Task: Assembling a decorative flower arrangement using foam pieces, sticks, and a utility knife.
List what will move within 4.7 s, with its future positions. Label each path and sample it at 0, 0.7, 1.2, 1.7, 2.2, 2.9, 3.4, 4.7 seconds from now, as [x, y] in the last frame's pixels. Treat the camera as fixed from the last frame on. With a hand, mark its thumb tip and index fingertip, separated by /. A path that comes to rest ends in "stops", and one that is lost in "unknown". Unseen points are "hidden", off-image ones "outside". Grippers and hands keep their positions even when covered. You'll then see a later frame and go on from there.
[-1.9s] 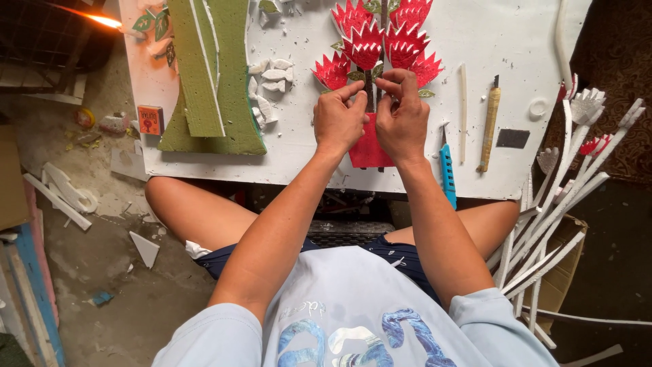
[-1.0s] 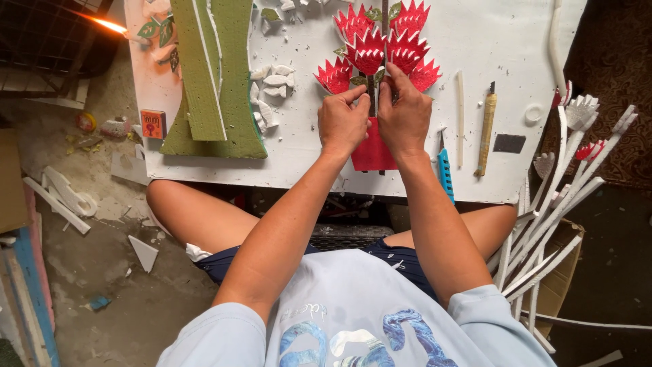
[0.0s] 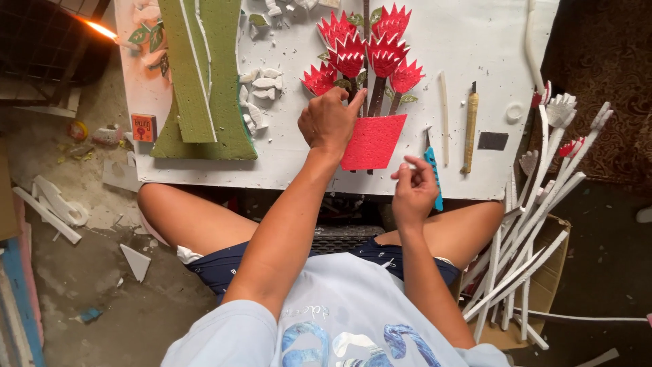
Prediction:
red foam flower arrangement in pot: [371, 88] [371, 88] [371, 88] [385, 84] stops
short glue stick with burnt tip: hidden [326, 171] [326, 171] [326, 171] [326, 171] [325, 167] [345, 189] [331, 174]
green and white foam leaf: hidden hidden hidden hidden hidden [258, 91] [279, 66] [273, 82]
left hand: [363, 91]/[347, 98] [309, 130]/[304, 143] [277, 149]/[275, 144] [267, 108]/[252, 93] [265, 102]/[264, 93] [247, 83]/[251, 69] [273, 74]/[271, 65] [265, 93]/[272, 85]
right hand: [405, 165]/[405, 158] [391, 175]/[387, 176] [404, 156]/[400, 156] [415, 151]/[418, 150] [336, 184]/[338, 166] [331, 175]/[329, 159] [349, 202]/[350, 180] [334, 184]/[334, 164]

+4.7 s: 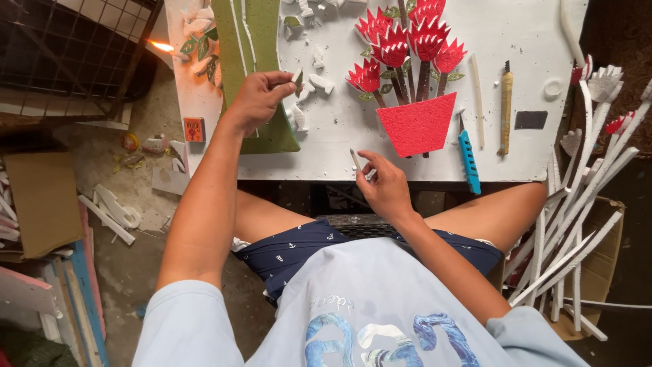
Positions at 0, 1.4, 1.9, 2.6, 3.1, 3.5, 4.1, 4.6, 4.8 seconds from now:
blue utility knife: [468, 156] [468, 156] [468, 156] [467, 160] [410, 187] [379, 167] [407, 148] [410, 144] [414, 141]
short glue stick with burnt tip: [357, 162] hidden [438, 158] [425, 160] stops
small green foam leaf: hidden hidden [311, 130] [348, 137] [352, 150] [363, 151] [389, 142] [387, 145] [387, 138]
left hand: [291, 88]/[297, 81] [290, 133]/[291, 111] [323, 136]/[317, 118] [349, 146]/[347, 139] [351, 149]/[361, 148] [360, 152]/[366, 146] [341, 146]/[356, 133] [385, 151]/[388, 132] [392, 144]/[384, 118]
right hand: [359, 173]/[359, 153] [396, 158]/[401, 139] [437, 157]/[443, 148] [459, 170]/[472, 160] [425, 192]/[413, 187] [376, 171]/[383, 170] [394, 147]/[403, 145] stops

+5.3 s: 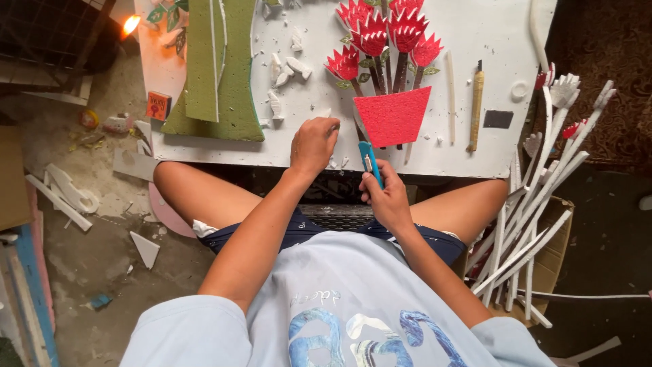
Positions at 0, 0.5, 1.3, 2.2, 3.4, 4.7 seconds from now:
blue utility knife: [368, 158] [364, 169] [340, 150] [334, 149] [332, 150] [339, 147]
small green foam leaf: [352, 128] [332, 128] [328, 127] [329, 126] stops
left hand: [335, 133]/[339, 124] [322, 130]/[327, 127] [320, 125]/[325, 130] [324, 122]/[326, 129] [326, 122]/[325, 129] [320, 122]/[323, 125]
right hand: [366, 175]/[363, 167] [368, 187]/[368, 170] [358, 170]/[353, 142] [357, 171]/[348, 143] [354, 174]/[348, 146] [361, 169]/[356, 141]

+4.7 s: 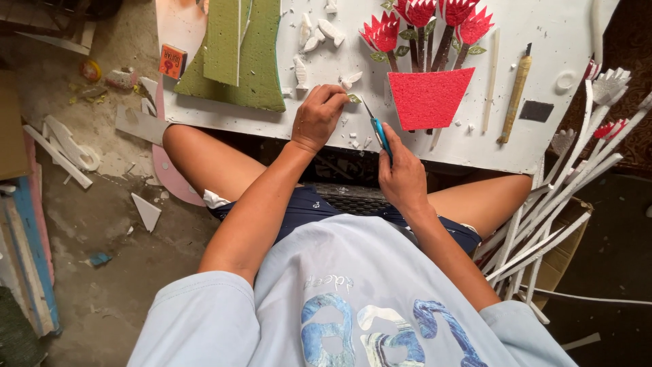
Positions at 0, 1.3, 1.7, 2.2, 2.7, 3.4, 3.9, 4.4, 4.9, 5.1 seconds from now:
blue utility knife: [378, 129] [373, 129] [373, 128] [373, 128] [375, 132] [369, 125] [375, 131] [378, 134] [379, 133] [386, 147]
small green foam leaf: [352, 99] [350, 100] [348, 101] [348, 101] [355, 100] [347, 101] [411, 56] [428, 38] [361, 55] [347, 76]
left hand: [343, 98]/[346, 102] [349, 99]/[349, 106] [348, 99]/[349, 106] [348, 100]/[348, 107] [344, 97]/[351, 102] [341, 106]/[351, 86] [417, 72]/[414, 41] [429, 46]/[427, 30] [367, 61]/[363, 51] [347, 80]/[342, 71]
right hand: [384, 154]/[382, 123] [382, 153]/[377, 123] [382, 153]/[377, 123] [381, 153]/[376, 122] [385, 157]/[380, 128] [377, 155]/[376, 125] [386, 155]/[380, 122] [388, 154]/[385, 122] [388, 162]/[389, 131] [387, 167]/[389, 141]

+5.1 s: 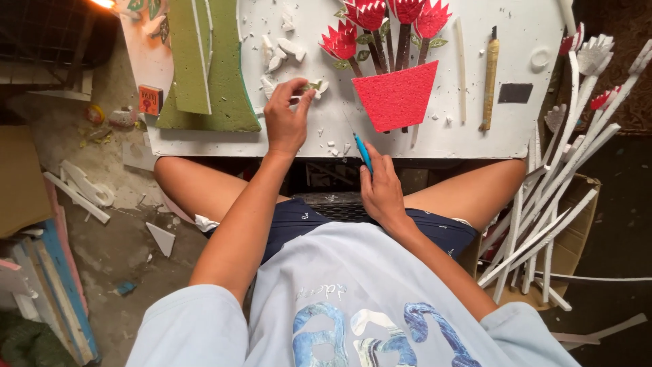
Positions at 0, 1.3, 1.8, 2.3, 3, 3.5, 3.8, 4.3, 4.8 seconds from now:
blue utility knife: [362, 149] [333, 132] [333, 128] [333, 127] [344, 140] [355, 138] stops
small green foam leaf: [313, 87] [315, 101] [318, 100] [317, 99] [313, 103] [390, 50] [397, 45] [396, 43] [398, 37]
left hand: [313, 90]/[307, 82] [316, 107]/[314, 100] [314, 105]/[317, 103] [316, 104]/[317, 103] [314, 104]/[314, 99] [385, 48]/[386, 46] [389, 41]/[395, 38] [387, 40]/[394, 36] [393, 39]/[400, 28]
right hand: [366, 168]/[364, 143] [341, 153]/[337, 126] [343, 153]/[337, 122] [344, 154]/[339, 121] [355, 162]/[351, 132] [365, 158]/[369, 137] stops

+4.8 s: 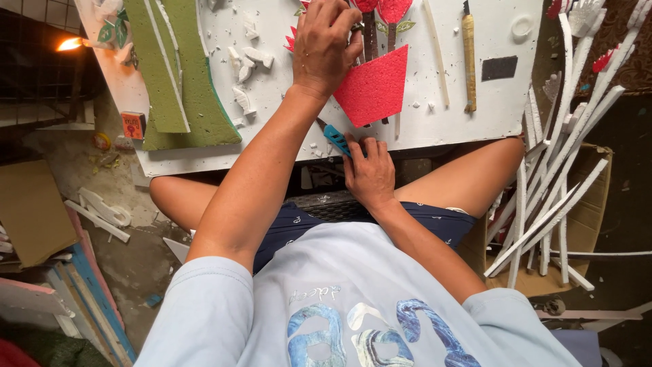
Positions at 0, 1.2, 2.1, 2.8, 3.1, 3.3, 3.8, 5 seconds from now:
blue utility knife: [335, 138] [339, 144] [314, 138] [317, 138] [315, 138] [313, 133] [315, 138] [347, 136]
small green foam leaf: [357, 28] [291, 111] [294, 108] [298, 107] [298, 108] [299, 109] [298, 108] [365, 34]
left hand: [352, 30]/[355, 18] [294, 116]/[293, 108] [297, 112]/[292, 103] [301, 113]/[295, 103] [302, 115]/[297, 106] [302, 115]/[297, 107] [301, 114]/[296, 106] [356, 36]/[364, 26]
right hand: [348, 156]/[349, 134] [346, 161]/[341, 142] [325, 159]/[317, 133] [328, 161]/[320, 134] [329, 161]/[321, 134] [326, 155]/[318, 128] [329, 160]/[321, 132] [360, 155]/[359, 134]

